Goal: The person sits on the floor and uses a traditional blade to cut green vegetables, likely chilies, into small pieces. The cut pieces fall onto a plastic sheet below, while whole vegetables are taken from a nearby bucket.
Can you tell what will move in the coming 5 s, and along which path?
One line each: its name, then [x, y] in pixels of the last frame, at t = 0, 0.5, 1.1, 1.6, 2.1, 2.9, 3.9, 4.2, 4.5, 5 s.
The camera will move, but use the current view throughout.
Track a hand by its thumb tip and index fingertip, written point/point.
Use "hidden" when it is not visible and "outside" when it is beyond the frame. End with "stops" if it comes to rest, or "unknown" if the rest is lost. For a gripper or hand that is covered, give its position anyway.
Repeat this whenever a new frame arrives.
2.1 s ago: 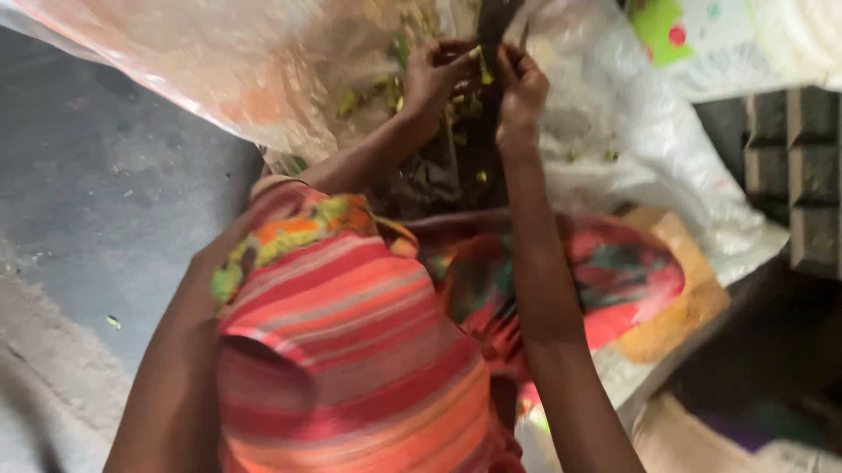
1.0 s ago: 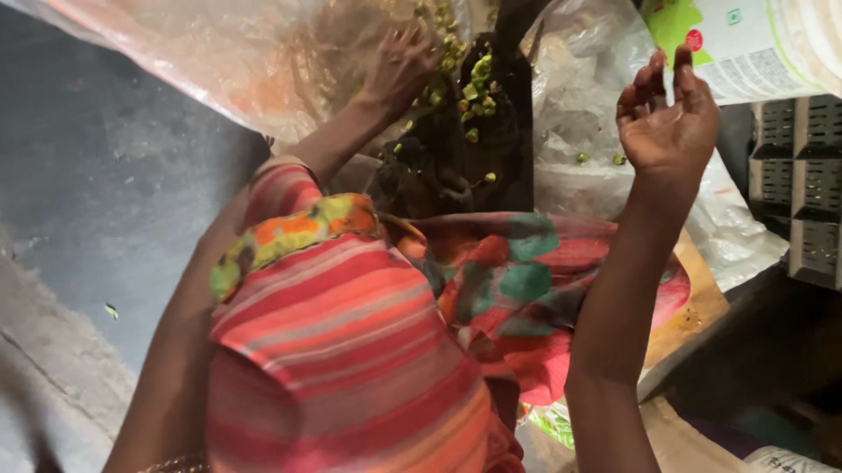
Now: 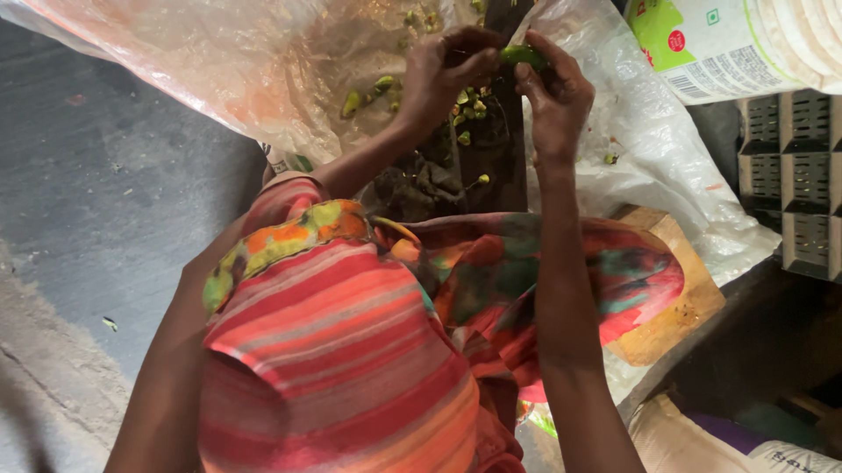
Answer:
dark green vegetable: [521, 56] [502, 57] [524, 44] [506, 61] [500, 61] [476, 71] [481, 55] [478, 33] [496, 57] [500, 57]
left hand: [491, 48]/[495, 34] [467, 55]/[466, 45] [491, 43]/[497, 31] [478, 68]/[475, 53] [489, 60]/[490, 39] [460, 47]/[462, 51] [470, 54]/[476, 57] [471, 46]/[474, 39] [469, 49]/[475, 49] [489, 48]/[489, 37]
right hand: [519, 62]/[535, 32] [499, 54]/[503, 50] [522, 48]/[536, 25] [523, 68]/[529, 60] [508, 57]/[509, 33] [493, 48]/[479, 52] [501, 49]/[486, 64] [493, 48]/[482, 43] [497, 66]/[497, 47] [509, 48]/[512, 26]

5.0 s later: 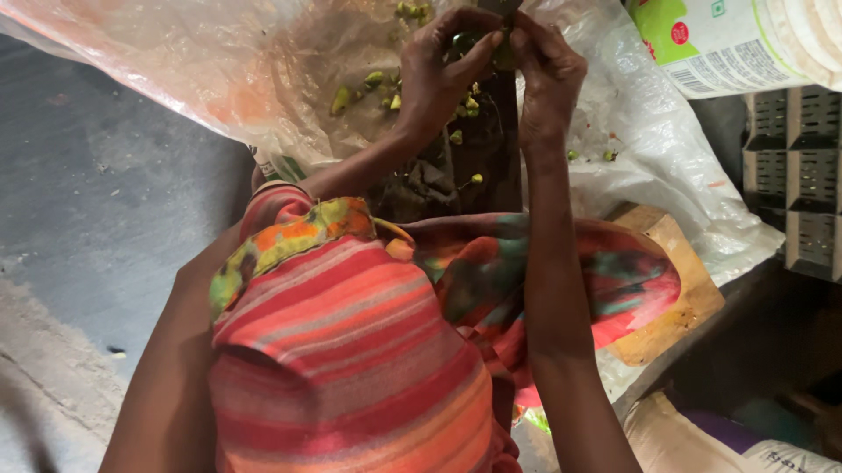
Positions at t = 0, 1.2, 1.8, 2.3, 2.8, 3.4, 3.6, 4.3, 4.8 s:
dark green vegetable: [504, 47] [493, 58] [511, 19] [479, 52] [527, 156] hidden hidden hidden hidden
yellow-green vegetable: [339, 101] [339, 101] [339, 101] [339, 101] [339, 101] [369, 70] [432, 77] [515, 30] [500, 38]
left hand: [493, 38]/[493, 26] [455, 41]/[477, 31] [495, 8]/outside [467, 48]/[471, 45] [362, 1]/[355, 6] [392, 83]/[379, 69] [416, 76]/[418, 68] [484, 26]/[486, 15] [470, 42]/[472, 33]
right hand: [514, 38]/[516, 15] [488, 62]/[500, 53] [530, 7]/outside [497, 47]/[490, 36] [548, 133]/[537, 128] [720, 29]/outside [546, 87]/[549, 64] [518, 36]/[525, 13] [494, 44]/[497, 32]

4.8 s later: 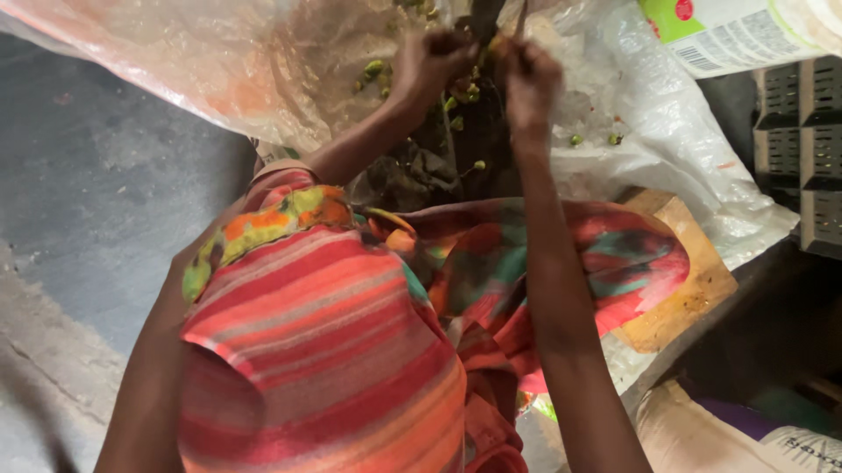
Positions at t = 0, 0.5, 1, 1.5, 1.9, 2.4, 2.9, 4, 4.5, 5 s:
yellow-green vegetable: [500, 46] [498, 59] [514, 70] [509, 44] [506, 27] [496, 59] [489, 47] [481, 41] [478, 29] [473, 34]
left hand: [473, 48]/[476, 39] [478, 58]/[479, 42] [488, 87]/[486, 73] [480, 45]/[480, 33] [475, 42]/[477, 37] [486, 65]/[484, 52] [486, 50]/[486, 29] [466, 22]/[475, 15] stops
right hand: [498, 49]/[501, 37] [507, 70]/[511, 47] [523, 66]/[521, 48] [514, 46]/[526, 15] [500, 44]/[510, 21] [525, 56]/[525, 56] [507, 51]/[513, 21] [506, 28]/[495, 10] [503, 21]/[493, 11] [488, 32]/[479, 24]

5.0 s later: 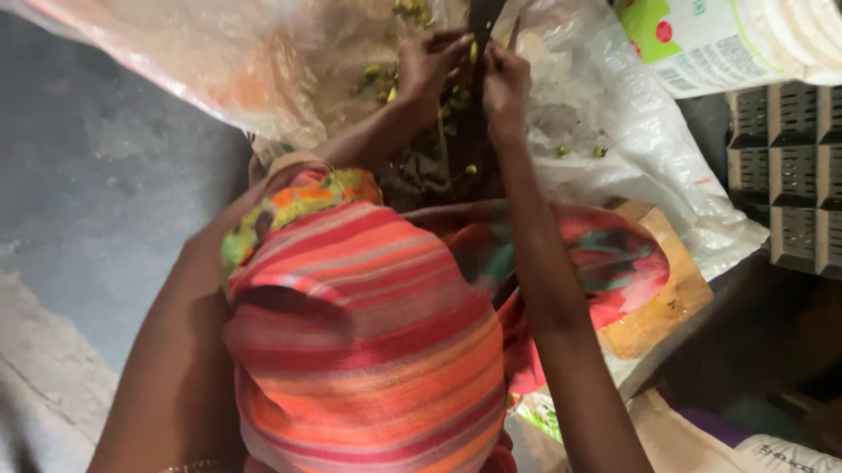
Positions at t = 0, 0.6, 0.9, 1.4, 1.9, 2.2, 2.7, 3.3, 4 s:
yellow-green vegetable: [474, 51] [486, 66] [493, 57] [466, 80] [470, 98] [477, 85] [490, 63] [468, 83] [489, 194]
left hand: [461, 41]/[464, 37] [473, 69]/[476, 58] [479, 58]/[483, 44] [461, 64]/[465, 63] [427, 57]/[441, 49] [446, 69]/[440, 36] [478, 49]/[481, 35] [458, 70]/[461, 63] [365, 37]/[367, 38]
right hand: [481, 51]/[473, 44] [484, 80]/[493, 50] [500, 61]/[502, 37] [485, 69]/[477, 61] [480, 91]/[475, 89] [453, 101]/[453, 92] [501, 58]/[504, 37] [479, 67]/[475, 55] [509, 172]/[507, 169]

